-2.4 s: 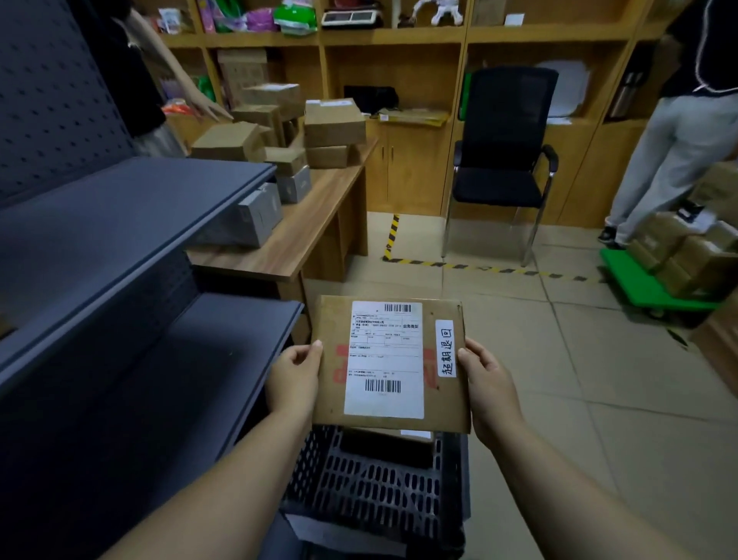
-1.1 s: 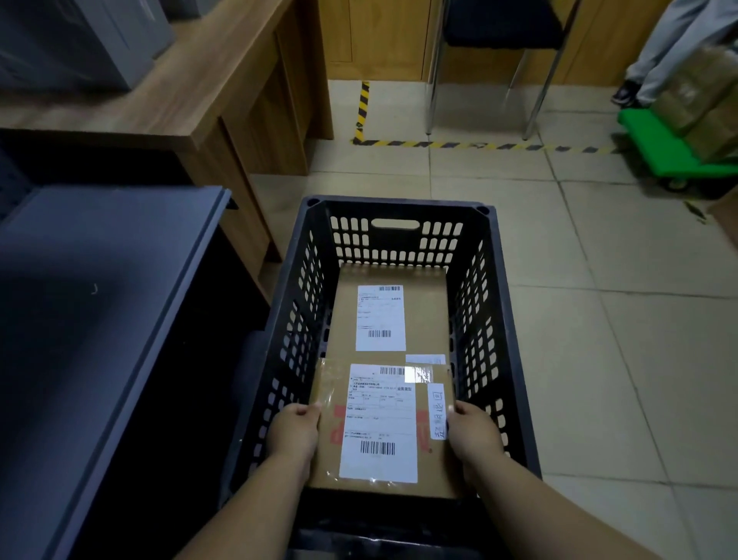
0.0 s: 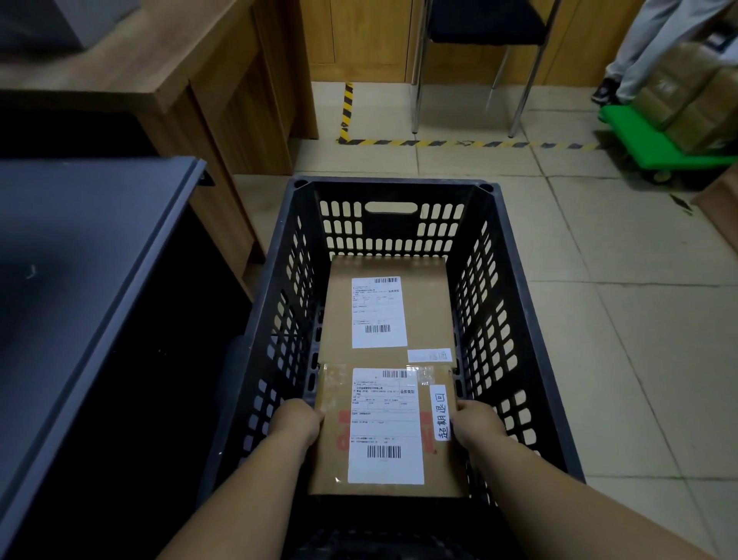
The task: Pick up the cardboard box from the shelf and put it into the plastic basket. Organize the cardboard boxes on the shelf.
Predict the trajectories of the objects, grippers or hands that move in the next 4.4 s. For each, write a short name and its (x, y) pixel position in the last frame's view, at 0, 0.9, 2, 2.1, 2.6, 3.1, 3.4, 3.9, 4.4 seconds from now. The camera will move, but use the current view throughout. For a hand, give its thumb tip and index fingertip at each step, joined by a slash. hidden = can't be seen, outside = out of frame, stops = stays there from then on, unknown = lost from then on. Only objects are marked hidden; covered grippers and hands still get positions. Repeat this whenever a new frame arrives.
left hand: (319, 407)/(316, 423) (257, 125)/(234, 144) unknown
right hand: (451, 410)/(436, 416) (425, 125)/(414, 130) unknown

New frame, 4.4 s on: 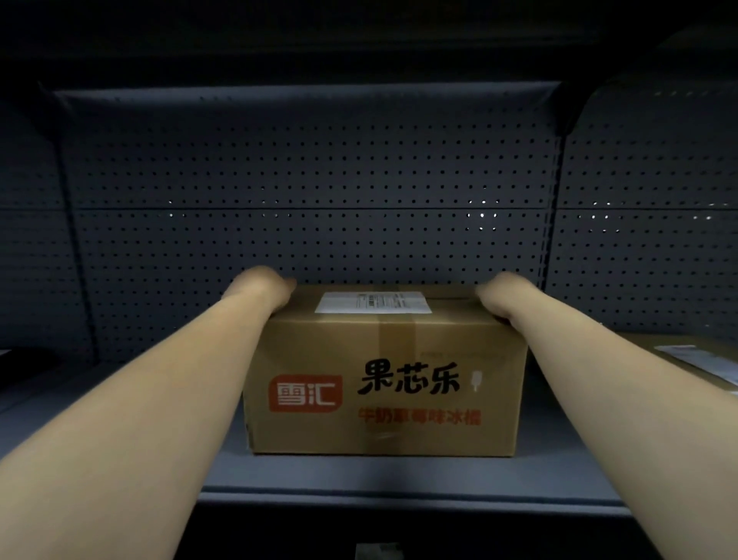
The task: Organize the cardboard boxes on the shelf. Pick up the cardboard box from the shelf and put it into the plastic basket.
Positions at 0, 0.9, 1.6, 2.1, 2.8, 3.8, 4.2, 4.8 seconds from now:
large printed cardboard carton: (386, 369) (386, 358) (385, 394) (381, 358) (382, 364) (377, 371) stops
left hand: (293, 278)/(273, 294) (249, 300)/(223, 325) (216, 376)/(180, 379) (238, 320)/(220, 336) (282, 273)/(265, 293) (312, 305)/(288, 302) (401, 402)/(367, 381) (676, 438)/(611, 419)
right hand: (480, 289)/(485, 296) (522, 311)/(540, 327) (550, 389)/(581, 389) (516, 328)/(538, 340) (467, 290)/(494, 307) (488, 315)/(499, 295) (623, 435)/(636, 399) outside

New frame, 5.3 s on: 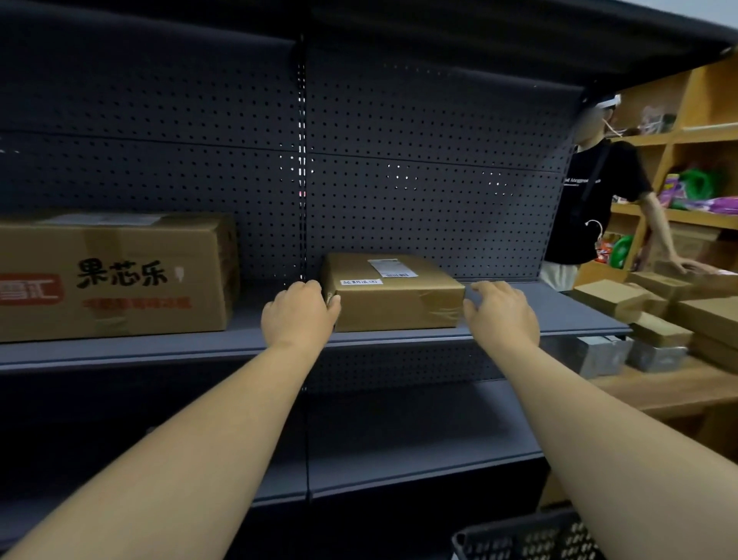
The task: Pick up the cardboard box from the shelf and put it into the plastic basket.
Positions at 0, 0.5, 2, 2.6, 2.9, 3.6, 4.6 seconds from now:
flat plain cardboard box with white labels: (392, 291) (392, 291) (397, 280) (407, 275) (422, 284) (599, 336) (679, 537)
left hand: (334, 289)/(315, 289) (336, 283)/(318, 287) (343, 259)/(336, 275) (342, 276)/(324, 259) (351, 288)/(332, 266) (518, 323)/(504, 301) (615, 490)/(611, 474)
right hand: (469, 294)/(476, 283) (467, 289)/(474, 280) (438, 264)/(445, 277) (470, 275)/(471, 276) (490, 290)/(492, 289) (677, 363)/(685, 362) outside

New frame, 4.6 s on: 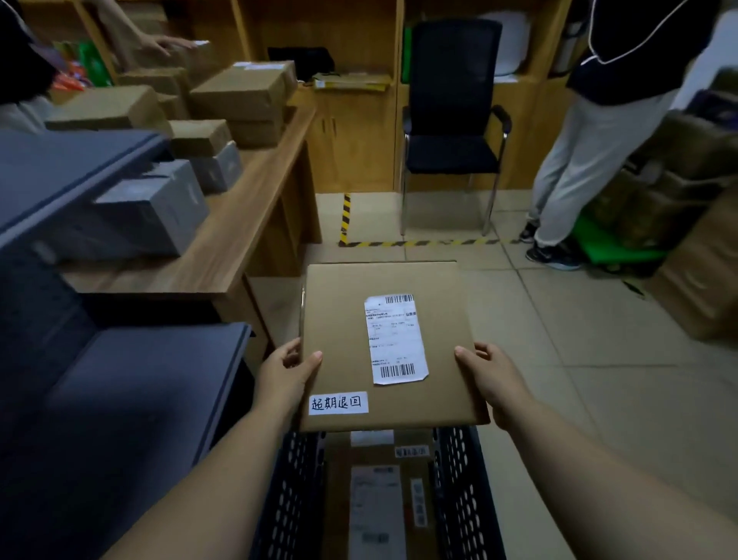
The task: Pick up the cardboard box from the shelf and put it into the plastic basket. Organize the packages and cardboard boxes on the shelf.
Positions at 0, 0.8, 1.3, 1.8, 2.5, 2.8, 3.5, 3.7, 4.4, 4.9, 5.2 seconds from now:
flat plain cardboard box with white labels: (390, 344) (377, 398) (379, 400) (378, 402) (377, 403) (370, 397) (370, 397) (370, 397) hidden hidden hidden
left hand: (318, 352)/(300, 336) (326, 398)/(315, 391) (333, 400)/(322, 394) (332, 404)/(326, 399) (331, 393)/(314, 388) (332, 361)/(319, 350) (254, 309)/(225, 313) (226, 331)/(183, 333) unknown
right hand: (456, 347)/(461, 343) (430, 396)/(429, 402) unknown

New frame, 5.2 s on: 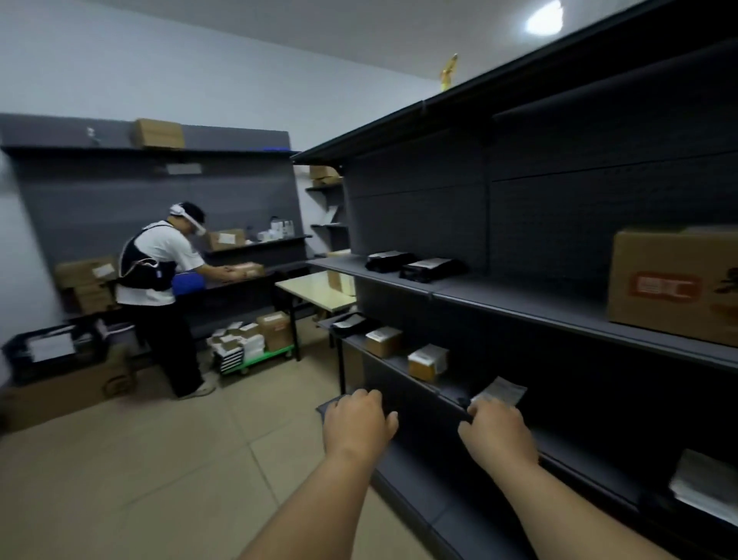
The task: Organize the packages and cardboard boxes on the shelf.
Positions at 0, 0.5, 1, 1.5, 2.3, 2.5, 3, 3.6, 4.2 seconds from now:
left hand: (395, 407)/(378, 402) (288, 381)/(277, 378) (284, 330)/(275, 330) (287, 323)/(281, 324) (287, 305)/(284, 306) (295, 301)/(293, 302) (315, 296)/(313, 296) (326, 303)/(326, 303) (339, 315)/(341, 315)
right hand: (466, 416)/(467, 407) (342, 380)/(348, 371) (322, 332)/(324, 330) (318, 324)/(322, 322) (311, 313)/(316, 312) (317, 310)/(323, 308) (335, 304)/(341, 303) (343, 312)/(350, 312) (351, 323)/(359, 324)

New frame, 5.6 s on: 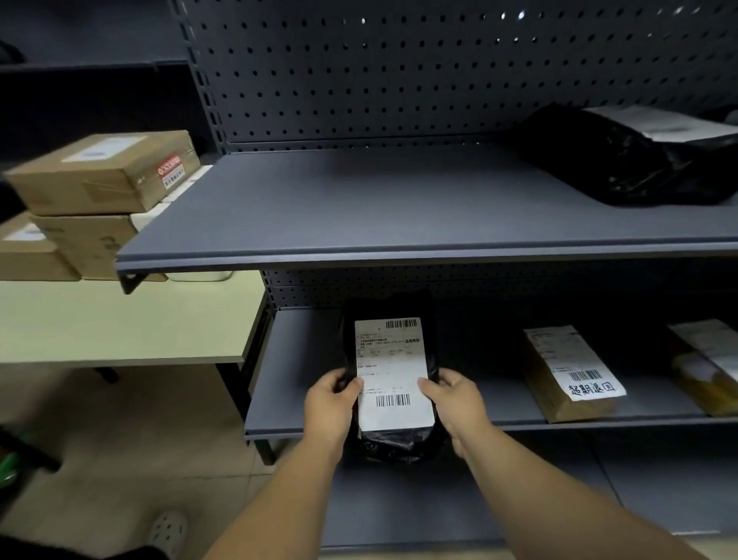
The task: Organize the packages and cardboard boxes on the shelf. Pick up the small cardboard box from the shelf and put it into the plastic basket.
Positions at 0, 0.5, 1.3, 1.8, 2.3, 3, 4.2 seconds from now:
left hand: (359, 380)/(355, 371) (356, 389)/(352, 373) (361, 380)/(359, 380) (362, 376)/(357, 372) (370, 359)/(359, 351) (535, 373)/(511, 368) (548, 360)/(547, 369)
right hand: (419, 382)/(417, 375) (420, 391)/(420, 376) (414, 386)/(416, 380) (412, 377)/(415, 376) (446, 364)/(450, 353) (594, 369)/(583, 352) (594, 363)/(593, 372)

